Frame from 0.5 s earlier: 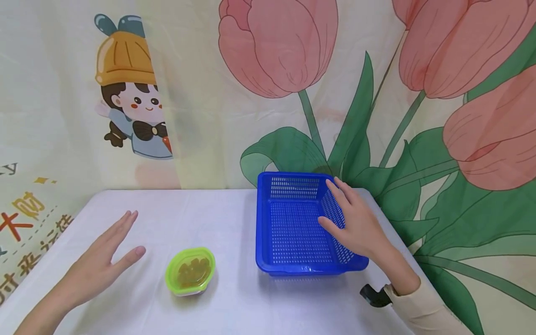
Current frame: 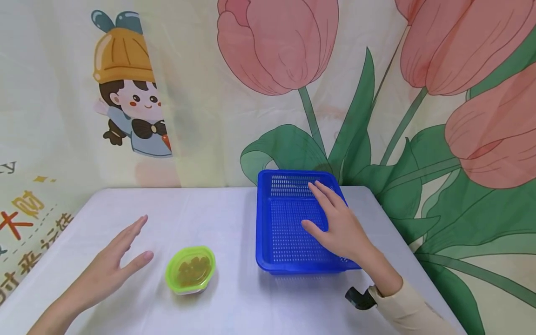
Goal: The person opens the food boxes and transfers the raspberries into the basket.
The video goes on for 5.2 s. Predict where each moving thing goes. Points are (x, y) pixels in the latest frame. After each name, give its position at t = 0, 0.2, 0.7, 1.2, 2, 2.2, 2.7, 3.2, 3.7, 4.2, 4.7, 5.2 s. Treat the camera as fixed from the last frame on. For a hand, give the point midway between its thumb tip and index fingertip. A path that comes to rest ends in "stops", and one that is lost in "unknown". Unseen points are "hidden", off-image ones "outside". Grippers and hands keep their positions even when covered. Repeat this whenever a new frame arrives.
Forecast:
left hand: (138, 234) (141, 236) (148, 242) (151, 247) (157, 254) (157, 255) (158, 258) (162, 261) (164, 266) (165, 267) stops
right hand: (292, 203) (287, 204) (268, 208) (245, 217) (217, 232) (210, 236) (196, 249) (191, 260) (190, 269) (190, 274) (190, 279) (190, 279)

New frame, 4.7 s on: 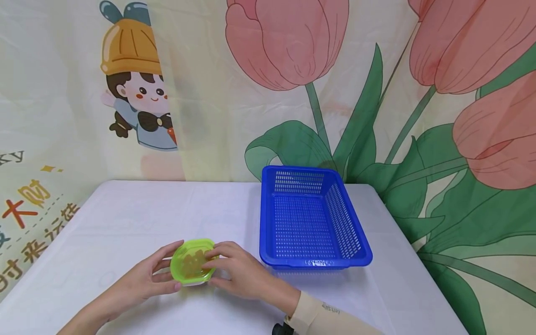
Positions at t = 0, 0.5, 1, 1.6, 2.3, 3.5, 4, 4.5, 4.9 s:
green plastic lid: (194, 261) (194, 261) (194, 261) (194, 260) (183, 255) (209, 225) (207, 206) (209, 201) (210, 200)
left hand: (171, 259) (173, 259) (173, 258) (175, 258) (176, 258) (180, 257) stops
right hand: (194, 272) (194, 272) (194, 271) (192, 272) (181, 264) (207, 218) (206, 198) (210, 193) (211, 196)

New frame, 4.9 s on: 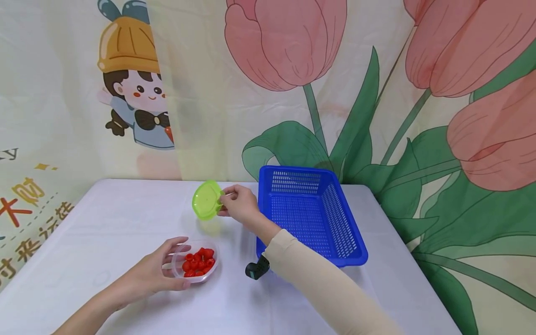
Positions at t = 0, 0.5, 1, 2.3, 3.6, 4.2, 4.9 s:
green plastic lid: (208, 200) (207, 203) (208, 212) (211, 220) stops
right hand: (208, 195) (207, 200) (208, 208) (214, 222) (203, 217) (192, 232) (185, 249)

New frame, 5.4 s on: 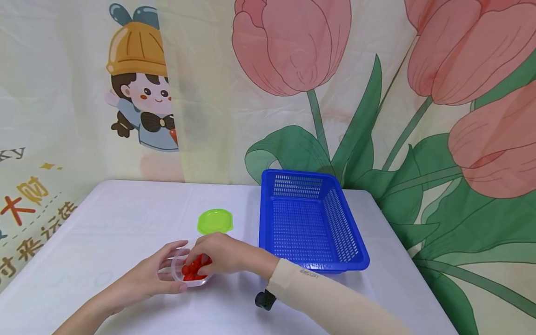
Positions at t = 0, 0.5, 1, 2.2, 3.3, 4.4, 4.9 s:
red raspberry: hidden hidden hidden hidden (241, 217) (278, 196) (280, 199)
right hand: (181, 267) (179, 273) (178, 276) (176, 274) (226, 217) (263, 195) (266, 197)

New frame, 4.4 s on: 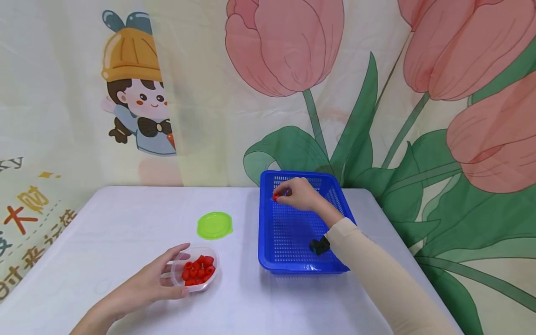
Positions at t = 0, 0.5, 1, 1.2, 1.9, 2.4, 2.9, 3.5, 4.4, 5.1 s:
red raspberry: (276, 197) (278, 200) (277, 204) (277, 209) (275, 215) stops
right hand: (261, 197) (265, 199) (264, 203) (263, 206) (262, 213) (262, 215) (262, 216) (263, 215) (256, 198) (214, 228)

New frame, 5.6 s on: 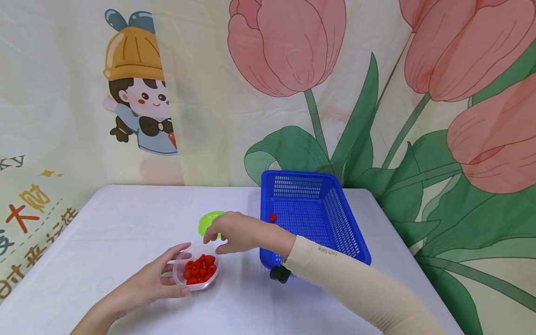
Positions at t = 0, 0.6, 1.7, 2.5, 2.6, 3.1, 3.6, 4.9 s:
red raspberry: hidden hidden (207, 261) (213, 247) (216, 241) (249, 205) (276, 196) (282, 217)
right hand: (199, 248) (196, 256) (195, 262) (198, 247) (201, 242) (235, 206) (262, 196) (267, 215)

